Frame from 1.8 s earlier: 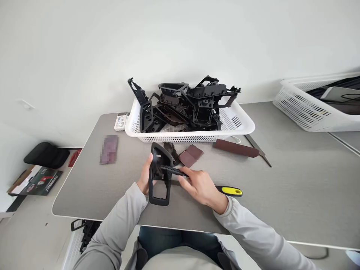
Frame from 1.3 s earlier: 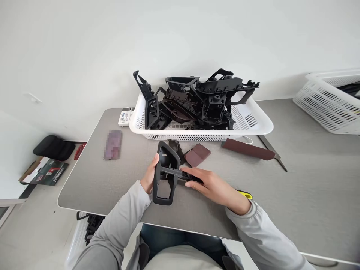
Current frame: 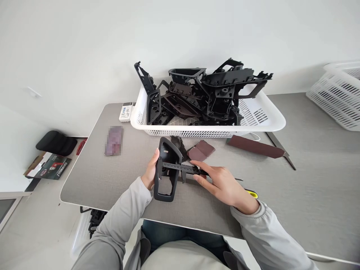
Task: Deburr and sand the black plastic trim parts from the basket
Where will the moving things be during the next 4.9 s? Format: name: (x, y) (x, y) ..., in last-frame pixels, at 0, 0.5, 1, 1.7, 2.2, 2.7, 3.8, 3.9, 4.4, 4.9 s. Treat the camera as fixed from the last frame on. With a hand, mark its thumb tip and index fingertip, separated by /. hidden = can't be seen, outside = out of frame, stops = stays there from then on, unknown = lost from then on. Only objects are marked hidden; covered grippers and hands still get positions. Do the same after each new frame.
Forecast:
black plastic trim part: (168, 169) (163, 165) (157, 161) (158, 162) (160, 167) (161, 169) (152, 154) (148, 154) stops
black caliper: (196, 171) (193, 176) (188, 185) (188, 184) (196, 169) (198, 172) (200, 170) stops
left hand: (158, 146)/(174, 153) (151, 144)/(169, 150) (144, 140)/(160, 143) (144, 141)/(158, 143) (153, 144)/(164, 149) (157, 144)/(167, 153) (134, 147)/(147, 140) (128, 150)/(139, 140) (126, 153)/(136, 142) (129, 152)/(136, 140)
right hand: (195, 174)/(190, 162) (191, 180)/(187, 171) (183, 189)/(196, 190) (186, 187)/(180, 179) (191, 172)/(188, 162) (190, 173)/(189, 164) (194, 170)/(192, 160) (194, 170)/(191, 161) (192, 170)/(191, 157) (193, 169)/(192, 157)

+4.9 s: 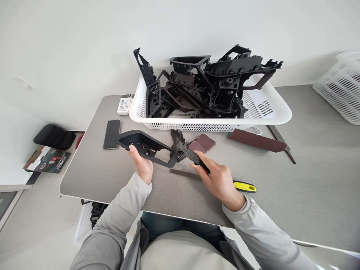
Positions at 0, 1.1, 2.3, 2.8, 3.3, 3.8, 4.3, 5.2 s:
black plastic trim part: (147, 147) (175, 164) (167, 156) (153, 145) (152, 147) (149, 146) (157, 145) (166, 197)
black caliper: (200, 164) (197, 167) (205, 159) (206, 157) (206, 160) (215, 154) (227, 150) (236, 160)
left hand: (128, 145)/(135, 134) (167, 146)/(178, 153) (158, 142)/(171, 145) (168, 153)/(159, 136) (168, 155)/(155, 139) (159, 151)/(156, 137) (147, 145)/(158, 135) (186, 175)/(182, 166)
right hand: (193, 163)/(192, 151) (189, 169)/(187, 158) (197, 159)/(198, 148) (200, 158)/(201, 147) (199, 160)/(199, 148) (205, 152)/(207, 142) (215, 148)/(215, 138) (180, 166)/(182, 173)

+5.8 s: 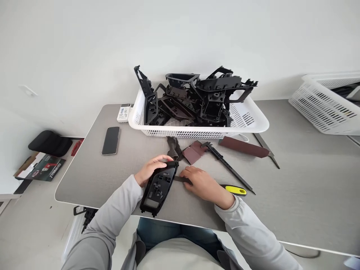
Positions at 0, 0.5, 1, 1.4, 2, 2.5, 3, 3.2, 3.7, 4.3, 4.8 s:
black plastic trim part: (159, 187) (158, 191) (157, 194) (156, 194) (163, 194) (163, 194) (159, 198) (158, 199) (154, 203) (155, 201) (157, 199)
flat file with yellow and gray handle: (206, 184) (205, 175) (212, 177) (212, 177) (210, 173) (210, 173) (207, 174) (206, 176) (209, 179) (209, 178) (207, 174)
left hand: (168, 166)/(172, 161) (167, 176)/(178, 169) (166, 177)/(177, 170) (165, 177)/(177, 170) (175, 168)/(177, 169) (175, 164)/(175, 170) (178, 166)/(165, 178) (181, 184)/(170, 182) (178, 191)/(173, 187) (177, 190)/(172, 186) (177, 171)/(163, 178)
right hand: (187, 181)/(181, 179) (188, 171)/(178, 164) (185, 177)/(175, 174) (185, 177)/(175, 174) (191, 165)/(184, 159) (189, 165)/(183, 160) (188, 169)/(179, 165) (187, 174)/(178, 173) (185, 180)/(178, 182) (186, 179)/(179, 180) (189, 172)/(180, 169)

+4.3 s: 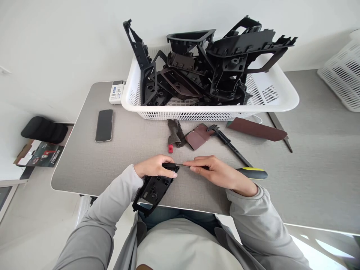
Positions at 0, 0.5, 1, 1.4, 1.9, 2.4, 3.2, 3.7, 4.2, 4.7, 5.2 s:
left hand: (178, 178)/(173, 173) (179, 158)/(163, 166) (174, 158)/(161, 165) (176, 157)/(162, 165) (174, 159)/(160, 168) (170, 166)/(161, 177) (167, 171)/(160, 182) (167, 170)/(158, 180) (163, 171)/(156, 180) (163, 167)/(155, 179) (164, 154)/(158, 165)
right hand: (188, 167)/(180, 167) (193, 159)/(182, 155) (192, 159)/(181, 155) stops

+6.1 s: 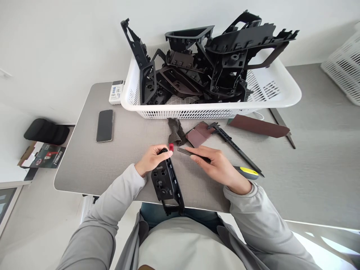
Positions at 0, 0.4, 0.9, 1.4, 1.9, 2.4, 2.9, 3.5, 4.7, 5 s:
black plastic trim part: (166, 182) (167, 184) (167, 185) (167, 182) (166, 186) (168, 185) (168, 183) (167, 183) (178, 175) (175, 176)
flat file with yellow and gray handle: (216, 162) (209, 162) (210, 163) (215, 162) (215, 162) (215, 162) (216, 163) (212, 164) (223, 160) (222, 161)
left hand: (176, 151)/(166, 159) (169, 140)/(169, 157) (170, 141)/(169, 158) (169, 141)/(168, 158) (166, 161)/(162, 163) (169, 165)/(167, 161) (174, 153)/(171, 156) (171, 141)/(172, 158) (176, 152)/(171, 147) (179, 163)/(172, 147)
right hand: (190, 155)/(181, 149) (184, 160)/(175, 153) (184, 159)/(177, 153) (186, 160)/(177, 154) (191, 156)/(182, 149) (190, 157)/(182, 149) (190, 159)/(180, 152) (185, 163)/(175, 159) (197, 151)/(190, 143) (196, 151)/(189, 144)

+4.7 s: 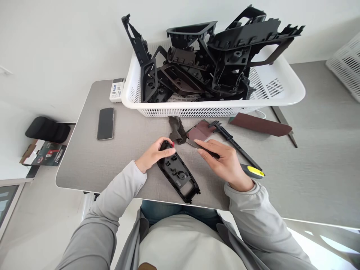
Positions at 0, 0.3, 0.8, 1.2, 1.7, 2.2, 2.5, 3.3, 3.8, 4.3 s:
black plastic trim part: (178, 173) (176, 174) (173, 173) (173, 173) (172, 173) (173, 171) (171, 173) (173, 178) (176, 175) (177, 174)
flat file with yellow and gray handle: (224, 158) (222, 159) (215, 162) (214, 163) (219, 163) stops
left hand: (176, 150)/(172, 145) (179, 161)/(172, 145) (173, 144)/(169, 144) (171, 143)/(169, 144) (170, 143)/(168, 143) (175, 148)/(168, 142) (175, 152)/(170, 139) (170, 162)/(175, 148) (169, 160)/(175, 147) (174, 153)/(170, 150)
right hand: (198, 149)/(191, 141) (196, 150)/(190, 142) (187, 161)/(178, 155) (185, 160)/(177, 155) (187, 157)/(179, 151) (191, 153)/(184, 146) stops

